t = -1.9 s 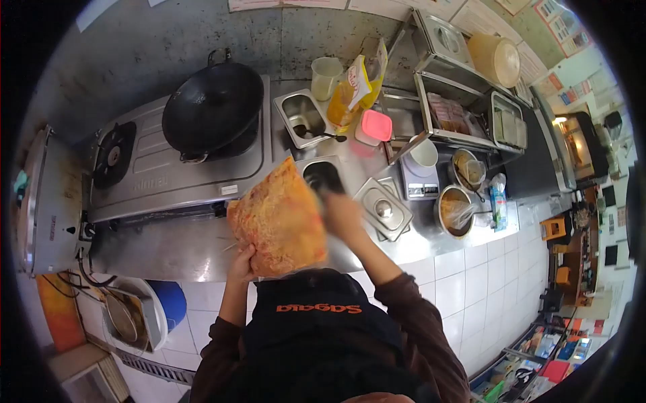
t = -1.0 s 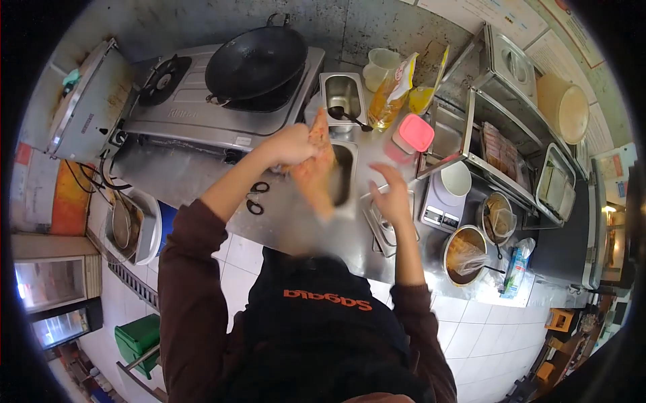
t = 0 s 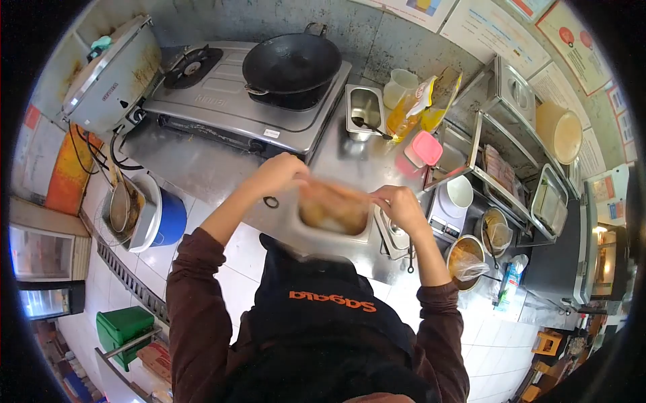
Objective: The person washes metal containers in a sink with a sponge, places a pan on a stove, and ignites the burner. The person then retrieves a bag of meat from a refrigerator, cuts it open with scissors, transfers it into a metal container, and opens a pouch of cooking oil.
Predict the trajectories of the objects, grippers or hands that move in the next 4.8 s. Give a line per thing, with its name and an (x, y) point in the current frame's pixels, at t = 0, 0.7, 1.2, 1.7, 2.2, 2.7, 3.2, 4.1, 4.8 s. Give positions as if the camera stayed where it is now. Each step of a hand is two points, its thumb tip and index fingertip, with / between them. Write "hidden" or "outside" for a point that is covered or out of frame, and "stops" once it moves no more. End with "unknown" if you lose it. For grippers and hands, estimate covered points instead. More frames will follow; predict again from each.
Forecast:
plastic bag of meat: (334, 203) (327, 215) (322, 212) (320, 210) (320, 204) (324, 206) (329, 243) (289, 231) (154, 277)
left hand: (307, 184)/(309, 175) (294, 197)/(291, 193) (291, 190)/(285, 188) (289, 184)/(284, 183) (294, 174)/(287, 171) (281, 180)/(301, 223) (303, 241)/(312, 241) (295, 250)/(288, 234) (148, 276)/(148, 274)
right hand: (377, 201)/(378, 197) (371, 218)/(373, 218) (371, 214)/(374, 215) (371, 212)/(373, 212) (374, 204)/(378, 203) (385, 208)/(385, 207) (383, 231)/(366, 243) (300, 260)/(296, 239) (242, 202)/(242, 198)

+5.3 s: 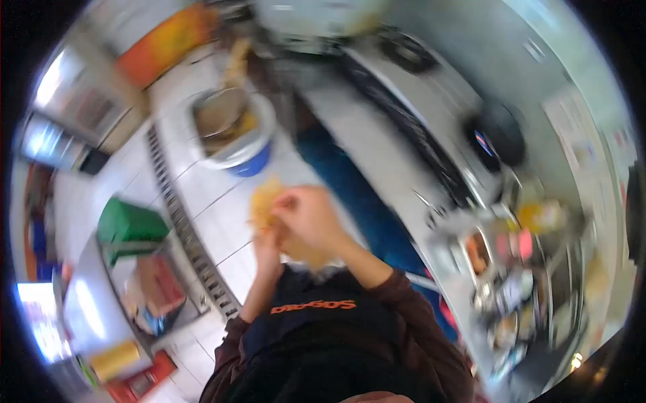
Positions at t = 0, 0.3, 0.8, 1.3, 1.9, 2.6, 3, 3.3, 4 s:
plastic bag of meat: (278, 219) (193, 221) (121, 187) (115, 162) (90, 186) hidden hidden hidden hidden
green trash bin lid: (123, 224) (123, 224) (123, 224) (128, 237) (110, 239) hidden hidden hidden hidden
left hand: (276, 221)/(278, 216) (198, 216)/(196, 213) (117, 186)/(118, 186) (105, 194)/(103, 196) (84, 194)/(82, 197) (143, 205)/(151, 204) (196, 213)/(200, 217) (283, 202)/(284, 204) (467, 239)/(466, 236)
right hand: (277, 210)/(281, 203) (181, 205)/(184, 196) (119, 186)/(120, 183) (113, 161)/(116, 158) (91, 183)/(93, 181) (165, 220)/(168, 224) (211, 272)/(217, 276) (361, 292)/(363, 292) (500, 299)/(504, 294)

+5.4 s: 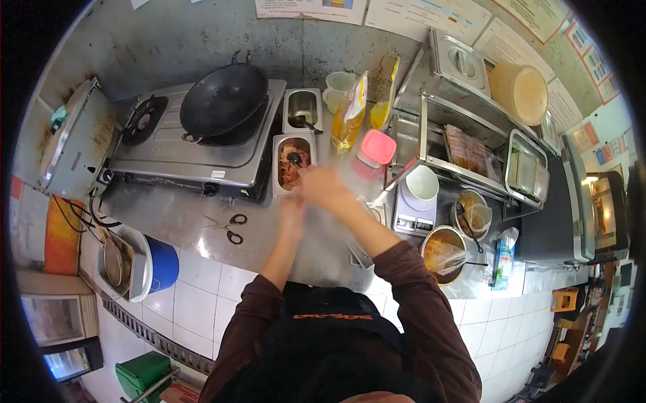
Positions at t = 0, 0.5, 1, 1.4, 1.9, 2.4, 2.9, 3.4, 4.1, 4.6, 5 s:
yellow cooking oil pouch: (349, 116) (349, 116) (349, 116) (349, 116) (351, 104) (363, 94) (369, 94) (371, 105) (366, 94) stops
left hand: (296, 194)/(295, 189) (252, 284)/(256, 280) (238, 291)/(241, 290) (233, 266)/(236, 265) (271, 181)/(276, 182) (340, 105)/(338, 105) (335, 105)/(350, 114) (342, 109)/(355, 120) (353, 92)/(362, 115) (349, 90)/(358, 109) (355, 93)/(358, 107)
right hand: (302, 183)/(307, 176) (323, 80)/(340, 76) (325, 79)/(328, 80) (330, 73)/(333, 75) (345, 102)/(357, 104) (378, 88)/(372, 91) (378, 60)/(374, 64) (369, 67)/(373, 75) (348, 53)/(359, 54) stops

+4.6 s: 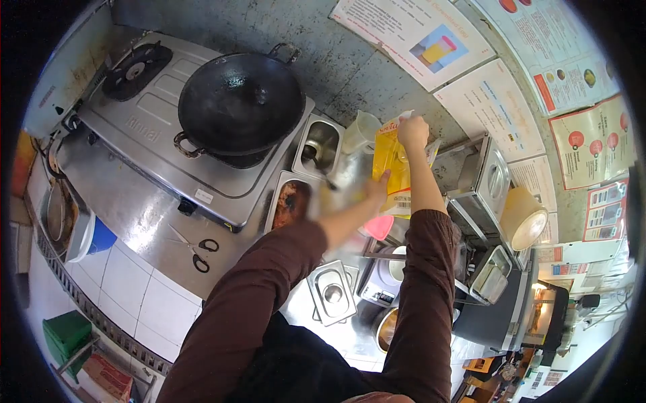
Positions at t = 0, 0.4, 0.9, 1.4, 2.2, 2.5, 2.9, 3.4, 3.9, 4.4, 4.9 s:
left hand: (389, 167)/(384, 185) (391, 169)/(383, 181) (393, 169)/(387, 178) (394, 169)/(390, 179) (397, 168)/(395, 176) (395, 169)/(392, 177) (392, 167)/(391, 175) (394, 164)/(391, 173) (394, 166)/(392, 174) (394, 165)/(391, 173) (387, 169)/(384, 173)

